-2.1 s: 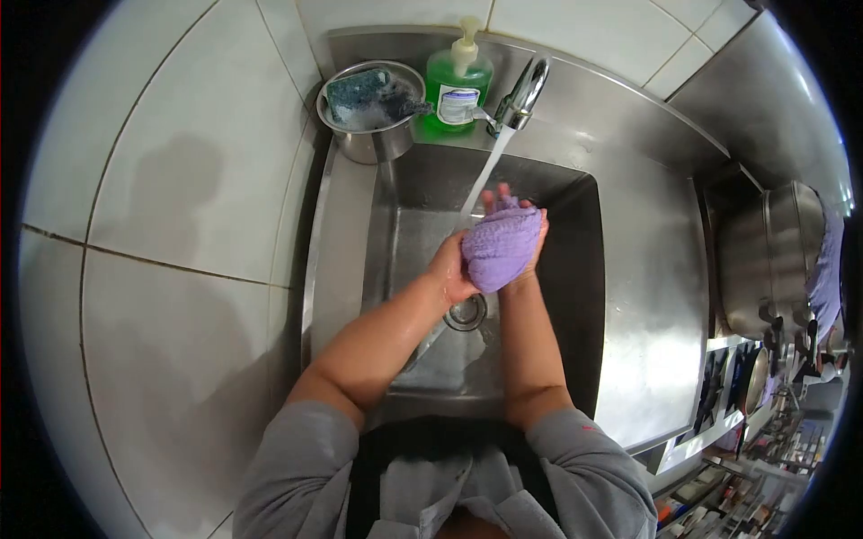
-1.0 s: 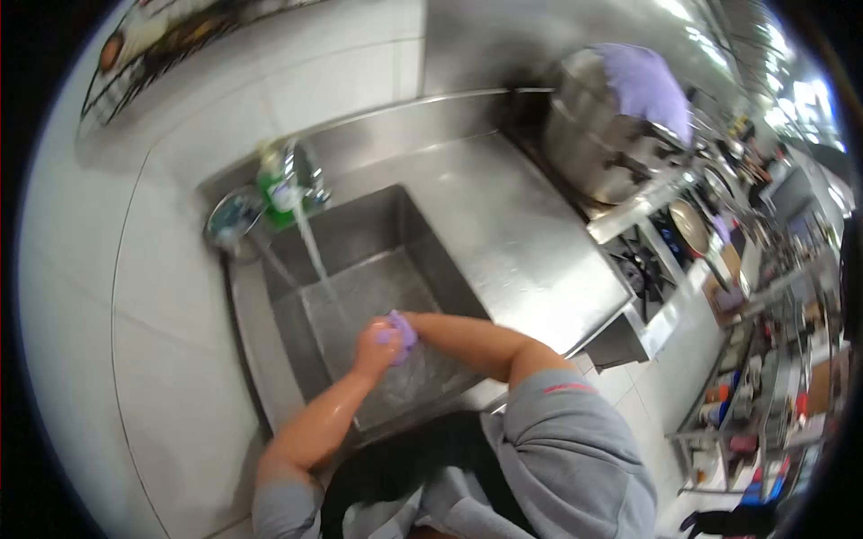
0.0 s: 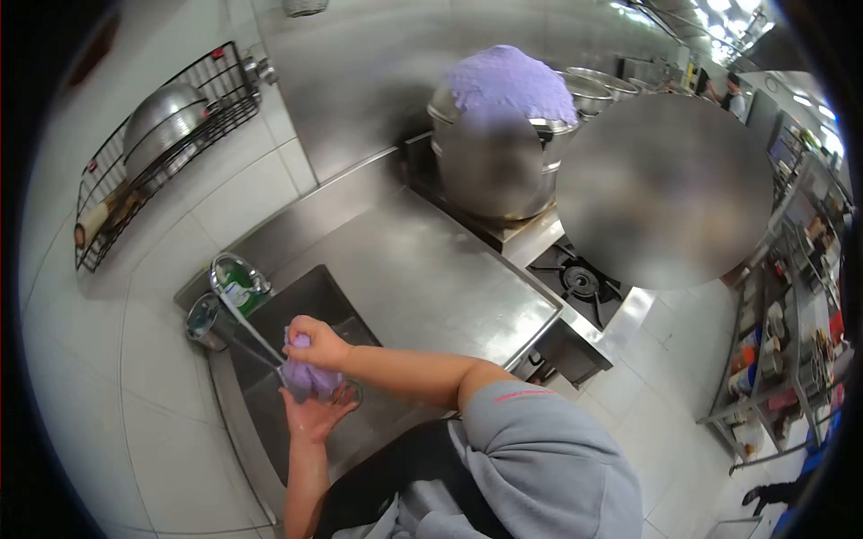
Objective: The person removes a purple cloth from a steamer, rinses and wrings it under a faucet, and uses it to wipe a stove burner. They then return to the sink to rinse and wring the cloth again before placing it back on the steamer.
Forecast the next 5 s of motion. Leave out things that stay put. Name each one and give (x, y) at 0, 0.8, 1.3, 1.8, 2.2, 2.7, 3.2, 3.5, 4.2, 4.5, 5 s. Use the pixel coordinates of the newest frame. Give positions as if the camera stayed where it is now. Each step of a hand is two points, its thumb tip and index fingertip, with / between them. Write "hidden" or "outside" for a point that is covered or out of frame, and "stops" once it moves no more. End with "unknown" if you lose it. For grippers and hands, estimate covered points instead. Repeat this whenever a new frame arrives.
purple cloth: (309, 369) (277, 369) (265, 374) (269, 392) (256, 341) (289, 373) (334, 391) (282, 360) (220, 337) (258, 322) (340, 391)
left hand: (284, 375)/(321, 367) (261, 347)/(260, 345) (238, 349)/(248, 352) (249, 363)/(256, 358) (243, 342)/(240, 339) (321, 379)/(320, 376) (364, 396)/(370, 381) (293, 368)/(259, 359) (196, 338)/(200, 325) (257, 338)/(258, 341) (373, 401)/(374, 398)
right hand: (287, 346)/(296, 341) (264, 351)/(264, 360) (267, 354)/(265, 344) (275, 406)/(257, 418) (246, 324)/(249, 320) (270, 374)/(281, 375) (302, 386)/(313, 387) (260, 322)/(272, 329) (207, 310)/(220, 321) (245, 265)/(252, 283) (301, 389)/(312, 393)

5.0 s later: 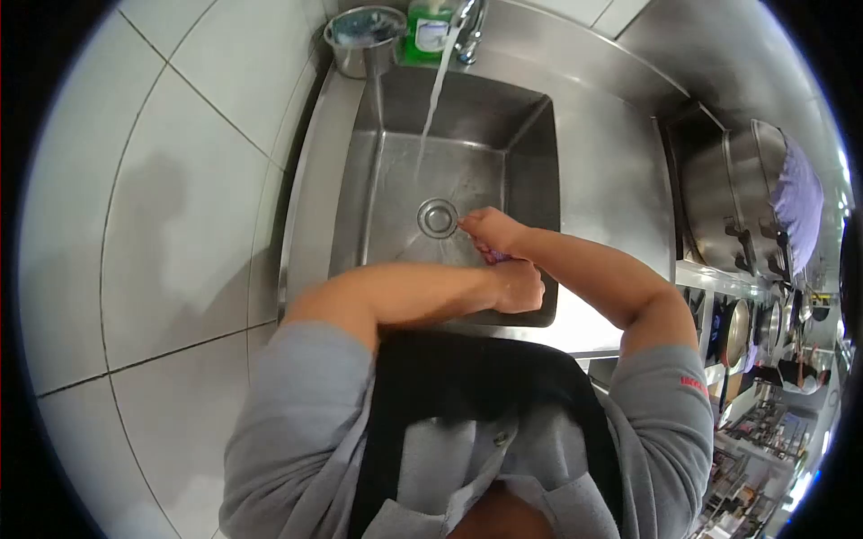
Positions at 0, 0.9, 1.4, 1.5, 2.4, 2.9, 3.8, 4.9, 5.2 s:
purple cloth: (502, 257) (531, 257) (666, 190) (683, 129) (475, 271) (480, 263) (493, 244) (742, 281) (773, 369)
left hand: (522, 295)/(522, 290) (481, 210)/(516, 231) (612, 101)/(608, 70) (679, 75)/(651, 19) (501, 313)/(500, 307) (512, 304)/(511, 302) (490, 162)/(487, 153) (718, 80)/(728, 96) (758, 332)/(768, 292)
right hand: (458, 217)/(468, 233) (453, 353)/(443, 339) (763, 220)/(741, 227) (766, 129)/(745, 136) (425, 241)/(435, 242) (431, 248)/(440, 246) (519, 249)/(528, 195) (822, 327)/(823, 310) unknown

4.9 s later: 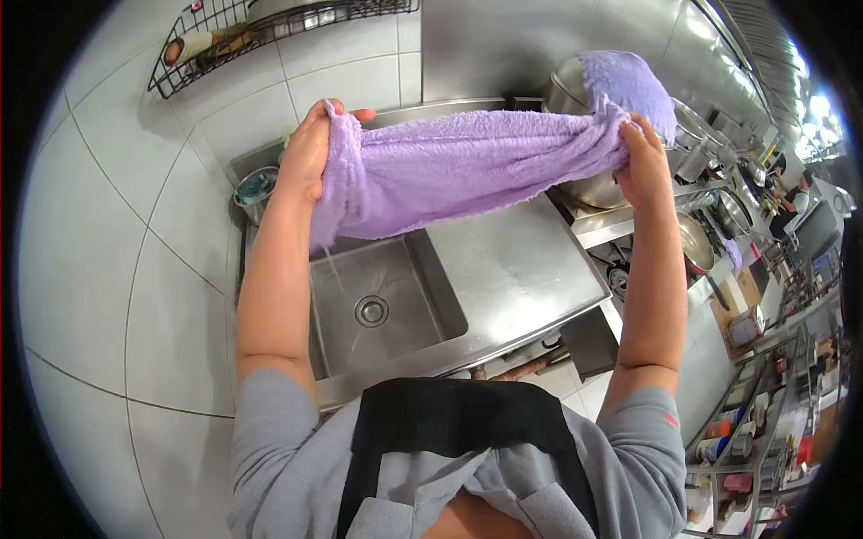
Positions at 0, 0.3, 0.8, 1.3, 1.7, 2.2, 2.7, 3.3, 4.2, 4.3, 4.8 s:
purple cloth: (465, 164) (568, 180) (607, 261) (629, 210) (676, 226) (647, 218) (627, 137) (614, 123) (680, 160) (675, 128) (631, 90)
left hand: (337, 106)/(348, 106) (534, 178)/(531, 151) (632, 193)/(626, 175) (610, 123)/(607, 142) (622, 193)/(609, 210) (629, 189)/(622, 188) (566, 20)/(562, 39) (579, 7)/(560, 5) (689, 122)/(701, 92) (689, 104)/(695, 77) (609, 54)/(600, 41)
right hand: (625, 114)/(616, 106) (726, 113)/(714, 101) (715, 249)/(698, 232) (749, 178)/(738, 171) (729, 144)/(719, 137) (754, 147)/(746, 136) (764, 130)/(761, 127) (751, 126)/(745, 113) (718, 122)/(732, 111) (721, 110)/(733, 99) (688, 82)/(690, 75)

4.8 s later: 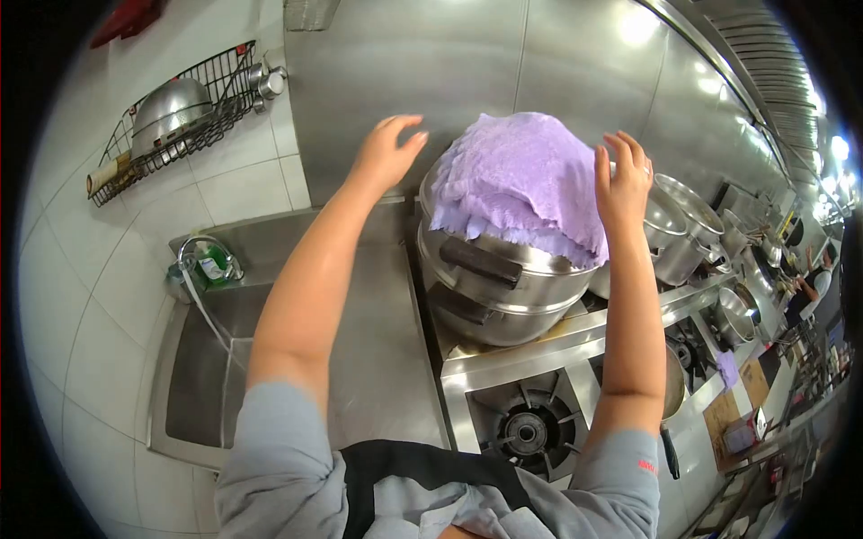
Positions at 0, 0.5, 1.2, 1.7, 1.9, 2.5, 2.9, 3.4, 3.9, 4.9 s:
left hand: (422, 135)/(416, 117) (234, 333)/(234, 330) (190, 327)/(193, 319) (166, 424)/(150, 405) (168, 386)/(155, 367) (186, 325)/(179, 300) (200, 372)/(201, 355) (282, 438)/(280, 407) outside/(467, 534) outside/(565, 533)
right hand: (601, 146)/(609, 133) (419, 340)/(415, 335) (315, 444)/(336, 403) (217, 365)/(226, 351) (201, 311)/(204, 310) (214, 262)/(215, 263) (239, 437)/(245, 433) outside outside outside

